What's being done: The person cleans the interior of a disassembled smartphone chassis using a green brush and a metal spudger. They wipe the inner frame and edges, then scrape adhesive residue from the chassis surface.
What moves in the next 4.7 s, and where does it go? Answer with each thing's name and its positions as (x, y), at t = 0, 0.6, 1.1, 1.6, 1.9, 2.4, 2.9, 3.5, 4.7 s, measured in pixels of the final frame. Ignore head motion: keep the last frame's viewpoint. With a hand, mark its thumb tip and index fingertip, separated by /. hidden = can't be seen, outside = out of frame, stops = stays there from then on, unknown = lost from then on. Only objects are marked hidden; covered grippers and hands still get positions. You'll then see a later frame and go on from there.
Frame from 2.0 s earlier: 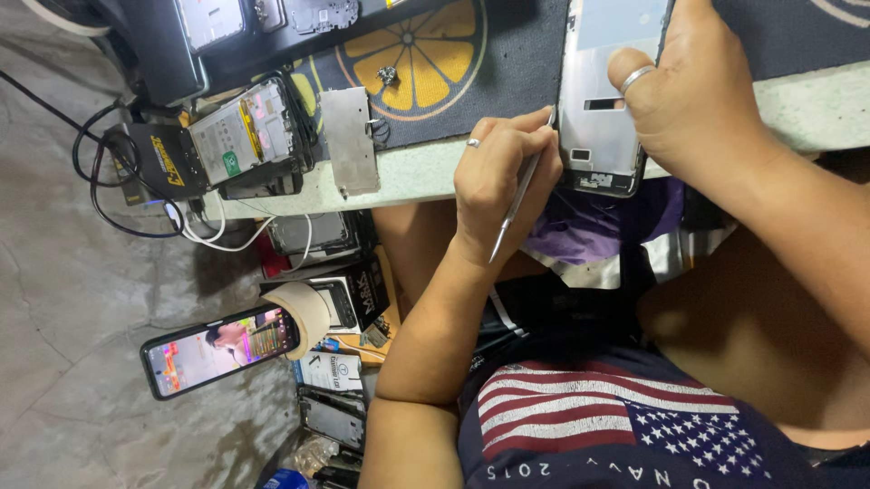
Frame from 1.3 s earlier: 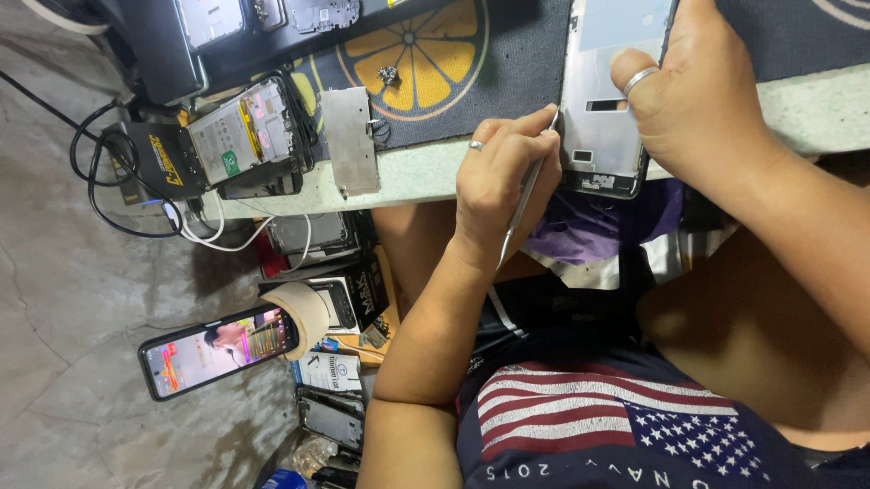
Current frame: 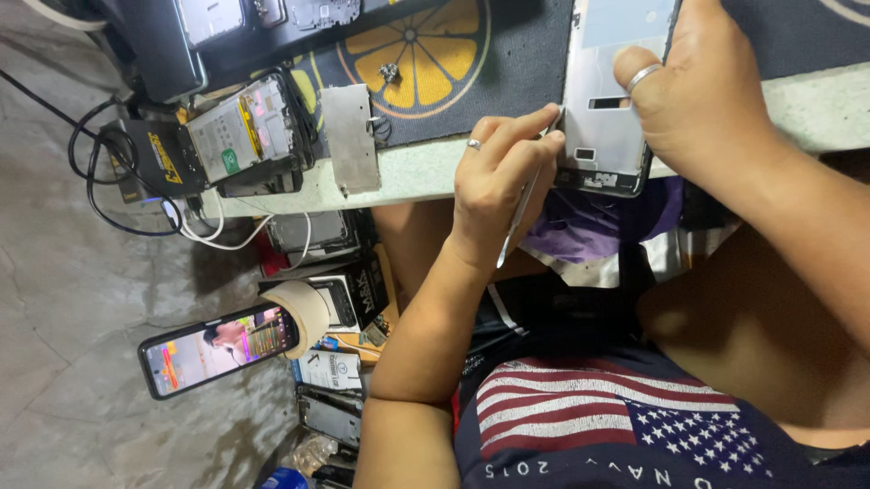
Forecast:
metal spudger: (526, 193) (537, 180) (549, 139) (541, 179) (543, 149) (538, 171) (565, 56) (557, 99) (567, 67)
left hand: (553, 145)/(553, 138) (558, 136)/(562, 121) (578, 81)/(569, 81) (568, 126)/(564, 123) (569, 88)/(564, 81) (570, 111)/(560, 109) (585, 4)/(570, 7) (579, 29)/(572, 21) (583, 13)/(570, 14)
right hand: (629, 55)/(644, 15) (635, 55)/outside (632, 57)/(654, 22) (632, 49)/(650, 15) (631, 51)/(649, 15) (628, 51)/(648, 20) (635, 54)/(650, 19) (619, 50)/(642, 20) (628, 56)/(646, 33)

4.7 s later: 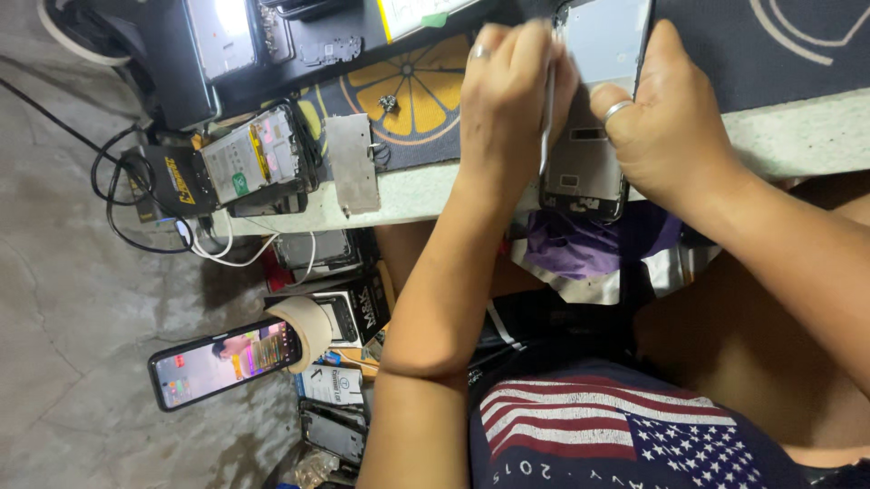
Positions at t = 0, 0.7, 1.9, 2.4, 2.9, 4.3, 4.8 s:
smartphone chassis: (595, 107) (599, 112) (597, 109) (598, 112) (602, 111) (722, 113) (689, 115)
metal spudger: (549, 99) (538, 212) (535, 216) (536, 194) (491, 229) (487, 80) (496, 82)
left hand: (562, 52)/(550, 54) (551, 157)/(546, 143) (550, 160)/(540, 162) (550, 136)/(543, 125) (534, 178)/(511, 193) (558, 54)/(558, 41) unknown
right hand: (606, 89)/(623, 68) (608, 89)/(626, 46) (609, 94)/(618, 38) (605, 88)/(616, 35) (612, 84)/(624, 37) (727, 101)/(741, 75) (700, 105)/(711, 58)

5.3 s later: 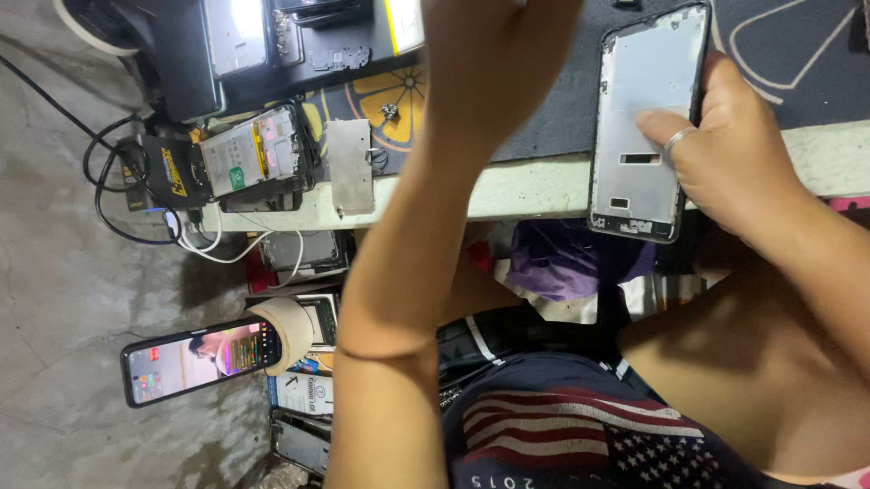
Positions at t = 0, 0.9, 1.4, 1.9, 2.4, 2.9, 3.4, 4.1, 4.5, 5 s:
smartphone chassis: (647, 126) (645, 131) (724, 104) (678, 123) (681, 119) (677, 120) (672, 129) (651, 143) (699, 129) (715, 124)
green toothbrush: hidden (541, 241) (542, 262) (538, 269) (622, 124) (598, 155) (530, 235) (557, 167) (521, 225) (442, 204)
left hand: outside (507, 285)/(535, 221) (522, 280)/(545, 237) (521, 296)/(536, 248) (598, 165)/(605, 96) (573, 206)/(582, 148) (493, 289)/(509, 242) (538, 214)/(547, 146) (496, 238)/(520, 214) (435, 241)/(445, 210)
right hand: (643, 118)/(659, 74) (648, 121)/(663, 84) (737, 96)/(729, 118) (701, 124)/(715, 94) (698, 117)/(713, 77) (704, 121)/(715, 71) (691, 132)/(705, 84) (654, 134)/(671, 90) (713, 110)/(703, 119) (721, 119)/(699, 141)

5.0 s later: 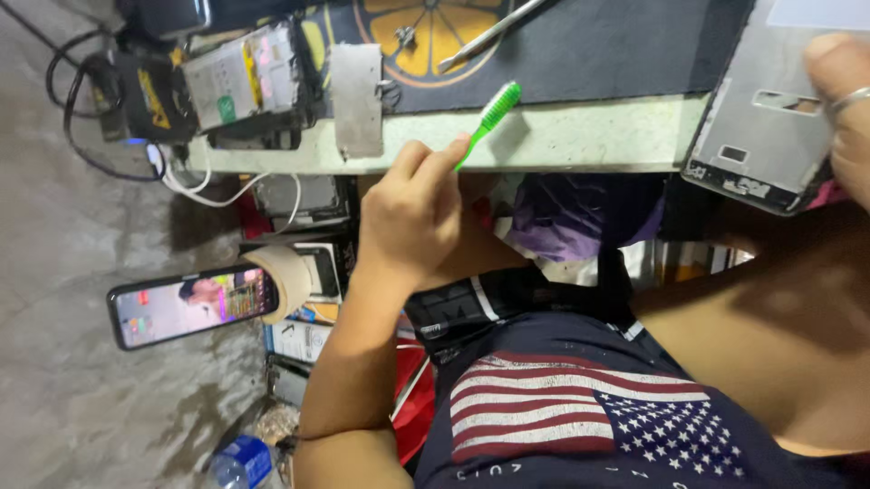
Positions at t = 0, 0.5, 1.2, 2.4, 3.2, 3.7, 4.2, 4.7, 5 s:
smartphone chassis: (795, 68) (806, 52) (757, 60) (750, 58) (760, 53) (751, 48) (734, 68) (719, 81) (688, 95)
metal spudger: (506, 23) (506, 23) (506, 23) (506, 23) (506, 23) (506, 23) (558, 1) (503, 94) (525, 146)
green toothbrush: (470, 143) (563, 163) (617, 160) (556, 230) (553, 147) hidden hidden hidden hidden
left hand: (458, 186)/(474, 150) (538, 185)/(570, 156) (579, 228)/(598, 161) (529, 266)/(554, 211) (518, 186)/(543, 143) outside (536, 24)/(538, 4) (536, 96)/(537, 69) (537, 173)/(536, 153)
right hand: (808, 60)/(768, 89) (829, 36)/(771, 58) (788, 70)/(823, 12) (774, 59)/(811, 17) (782, 49)/outside (749, 49)/outside (725, 71)/outside (739, 57)/outside (716, 57)/outside

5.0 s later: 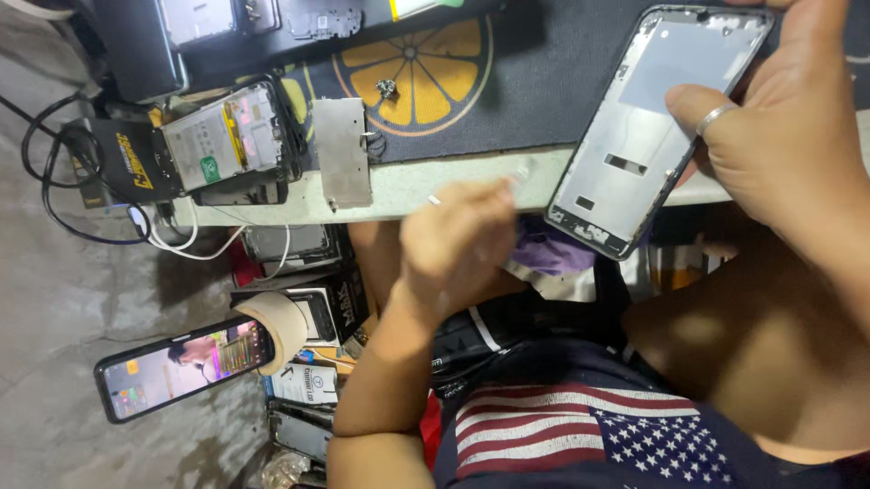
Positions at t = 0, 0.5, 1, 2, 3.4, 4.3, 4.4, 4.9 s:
smartphone chassis: (652, 129) (653, 133) (650, 130) (661, 135) (666, 140) (664, 147) (657, 150) (656, 148)
metal spudger: (495, 200) (535, 272) (545, 260) (560, 242) (617, 156) (608, 145) (601, 155) (605, 161)
left hand: (514, 213)/(511, 196) (553, 244)/(550, 223) (565, 222)/(561, 216) (568, 222)/(575, 198) (634, 116)/(630, 104) (632, 96)/(619, 105) (630, 100)/(618, 107) (629, 116)/(626, 98)
right hand: (675, 93)/(738, 12) (674, 104)/(725, 31) (674, 104)/(711, 52) (675, 99)/(714, 33) (664, 109)/(723, 32) (660, 105)/(721, 27) (661, 110)/(721, 33) (658, 108)/(715, 36)

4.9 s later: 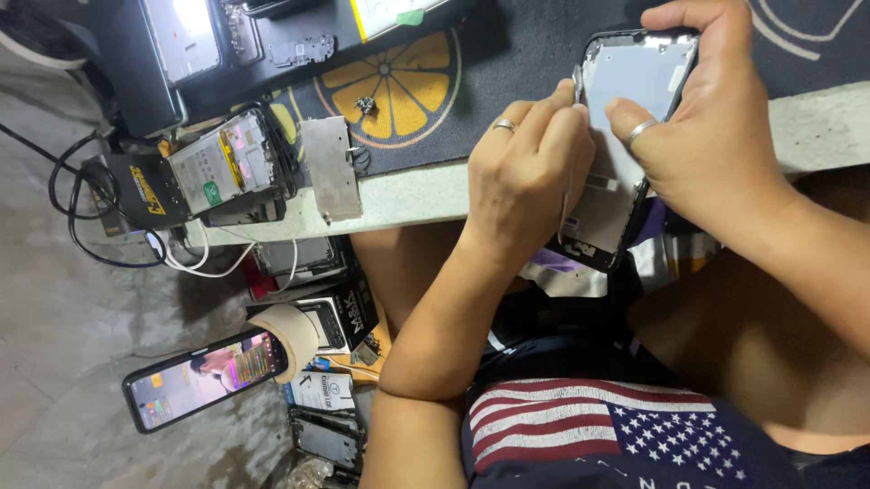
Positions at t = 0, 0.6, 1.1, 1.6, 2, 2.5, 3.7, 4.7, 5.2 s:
smartphone chassis: (618, 147) (618, 142) (641, 142) (648, 139) (657, 140) (647, 143) (639, 145) (652, 142) (650, 150)
metal spudger: (570, 163) (565, 156) (549, 136) (568, 140) (524, 108) (540, 153) (518, 111) (536, 116) (530, 130)
left hand: (588, 118)/(581, 101) (583, 111)/(576, 100) (577, 88)/(571, 84) (591, 87)/(584, 86) (571, 75)/(563, 70) (570, 102)/(564, 104) (567, 75)/(547, 81) (576, 78)/(553, 82) (570, 90)/(554, 94)
right hand: (617, 108)/(661, 35) (618, 101)/(661, 29) (635, 104)/(653, 35) (638, 94)/(649, 31) (648, 104)/(652, 30) (637, 104)/(646, 31) (625, 106)/(635, 43) (636, 103)/(645, 43) (634, 111)/(654, 31)

